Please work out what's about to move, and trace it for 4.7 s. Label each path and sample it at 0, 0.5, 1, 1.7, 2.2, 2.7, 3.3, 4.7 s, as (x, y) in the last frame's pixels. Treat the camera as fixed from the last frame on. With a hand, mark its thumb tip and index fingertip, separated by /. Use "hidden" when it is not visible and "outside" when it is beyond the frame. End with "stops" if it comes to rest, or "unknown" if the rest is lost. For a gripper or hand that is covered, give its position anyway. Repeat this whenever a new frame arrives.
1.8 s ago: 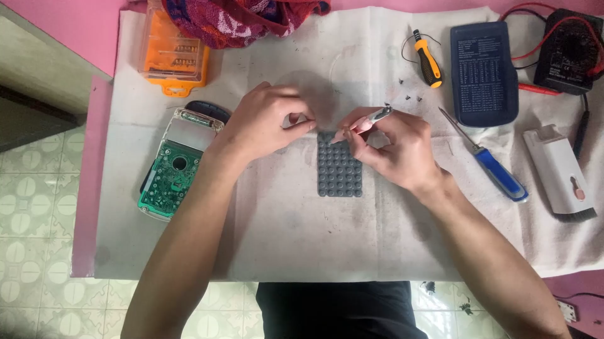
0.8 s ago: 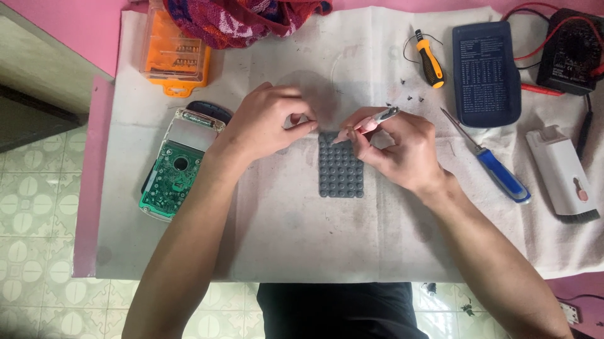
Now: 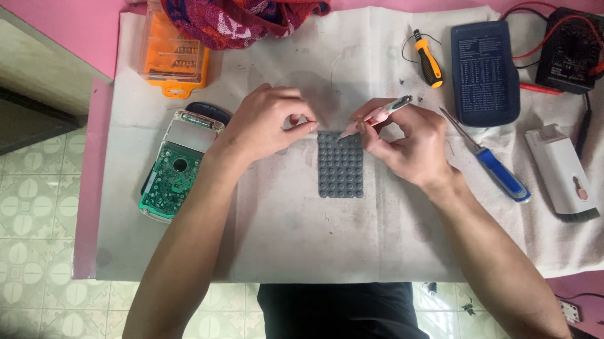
left hand: (313, 122)/(312, 125) (312, 124)/(313, 125) (312, 123)/(314, 124) (313, 122)/(311, 125) (313, 150)/(324, 141) (321, 158)/(332, 146) stops
right hand: (357, 118)/(361, 122) (345, 121)/(353, 128) (346, 122)/(356, 129) (346, 120)/(357, 129) (354, 120)/(360, 127) (353, 121)/(357, 126) (351, 123)/(355, 126) (358, 118)/(364, 124)

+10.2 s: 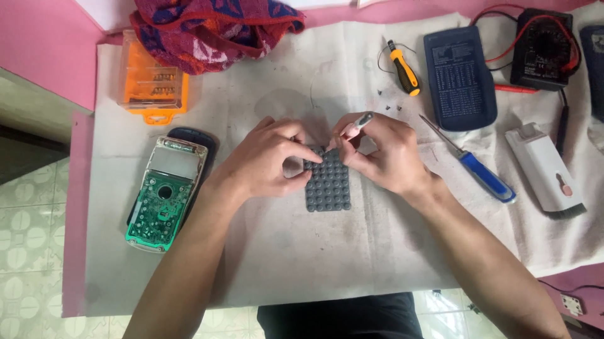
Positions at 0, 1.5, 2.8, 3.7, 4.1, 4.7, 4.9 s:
pink and white cleaning pen: (351, 131) (357, 124) (371, 118) (364, 122) stops
left hand: (308, 174)/(318, 162) (307, 172)/(317, 163) (307, 173)/(318, 162) (307, 161)/(313, 152) (302, 153)/(309, 145) stops
right hand: (334, 134)/(345, 139) (341, 130)/(350, 137) (350, 120)/(353, 123) (346, 124)/(358, 133) stops

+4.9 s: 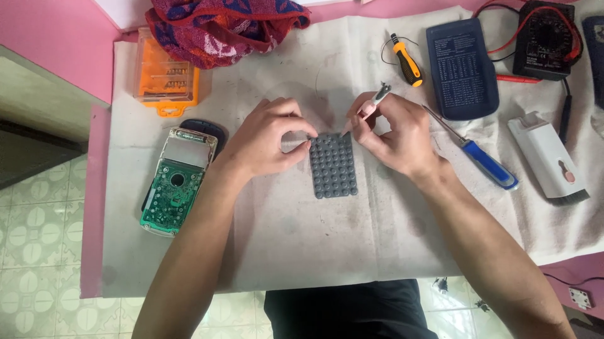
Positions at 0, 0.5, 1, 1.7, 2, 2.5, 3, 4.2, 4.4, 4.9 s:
pink and white cleaning pen: (367, 109) (367, 110) (369, 107) (374, 100) (381, 98) (377, 100) (365, 111) (359, 117) stops
grey rubber keypad membrane: (333, 166) (333, 166) (333, 165) (333, 166) (332, 165) (332, 166) (327, 181) (320, 187) stops
left hand: (307, 144)/(312, 137) (307, 144)/(312, 138) (307, 145)/(311, 139) (308, 147)/(313, 140) (308, 149)/(312, 141) (310, 150)/(312, 142) (310, 152)/(314, 142) (311, 155)/(304, 156) (308, 159)/(312, 156) (308, 168)/(323, 158)
right hand: (351, 111)/(358, 119) (351, 111)/(358, 119) (353, 110)/(357, 117) (359, 108)/(368, 113) (357, 105)/(368, 109) (355, 104)/(363, 110) (356, 118)/(366, 124) (345, 126)/(352, 130) stops

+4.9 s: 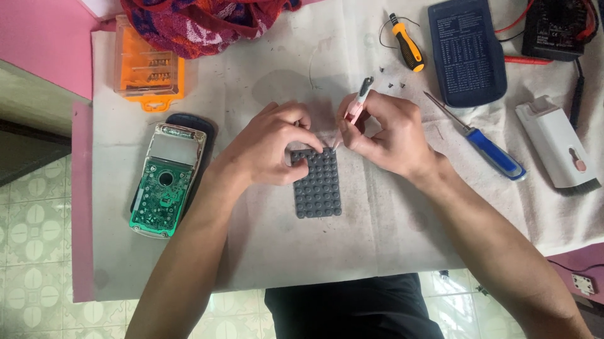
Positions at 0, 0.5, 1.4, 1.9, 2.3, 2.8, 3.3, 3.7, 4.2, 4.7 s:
pink and white cleaning pen: (354, 112) (355, 112) (352, 114) (352, 113) (355, 112) (348, 117) (344, 123) (339, 126) stops
left hand: (303, 163)/(319, 152) (303, 164)/(322, 149) (303, 163)/(323, 148) (305, 164)/(322, 150) (304, 162)/(322, 149) (304, 163)/(320, 151) (303, 161)/(322, 151) (306, 160)/(312, 158) (303, 162)/(311, 157) (305, 162)/(307, 160)
right hand: (342, 119)/(349, 124) (337, 121)/(347, 123) (337, 122)/(344, 122) (339, 122)/(347, 123) (337, 121)/(348, 125) (331, 128)/(341, 131) (329, 134)/(338, 131) (321, 138)/(330, 138) (322, 135)/(331, 137) (318, 137)/(325, 137)

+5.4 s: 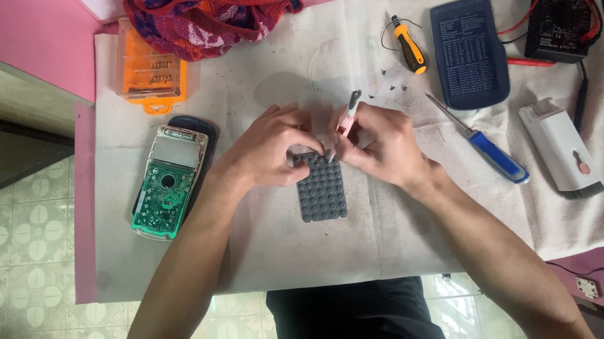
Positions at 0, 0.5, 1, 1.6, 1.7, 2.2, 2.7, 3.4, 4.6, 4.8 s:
pink and white cleaning pen: (345, 125) (338, 127) (357, 111) (347, 119) (346, 117) (344, 123) (343, 121) (350, 119) stops
left hand: (304, 165)/(318, 157) (305, 165)/(319, 158) (304, 163)/(326, 152) (312, 167)/(330, 152) (312, 165)/(330, 150) (306, 163)/(329, 153) (305, 162)/(332, 151) (305, 163)/(325, 156) (301, 161)/(327, 156) (301, 160)/(329, 153)
right hand: (329, 135)/(338, 133) (324, 138)/(330, 134) (340, 121)/(348, 124) (336, 127)/(344, 129) (335, 129)/(343, 130) (330, 131)/(340, 134) (330, 131)/(339, 130) (338, 125)/(343, 131) (336, 127)/(344, 127) (342, 125)/(349, 129)

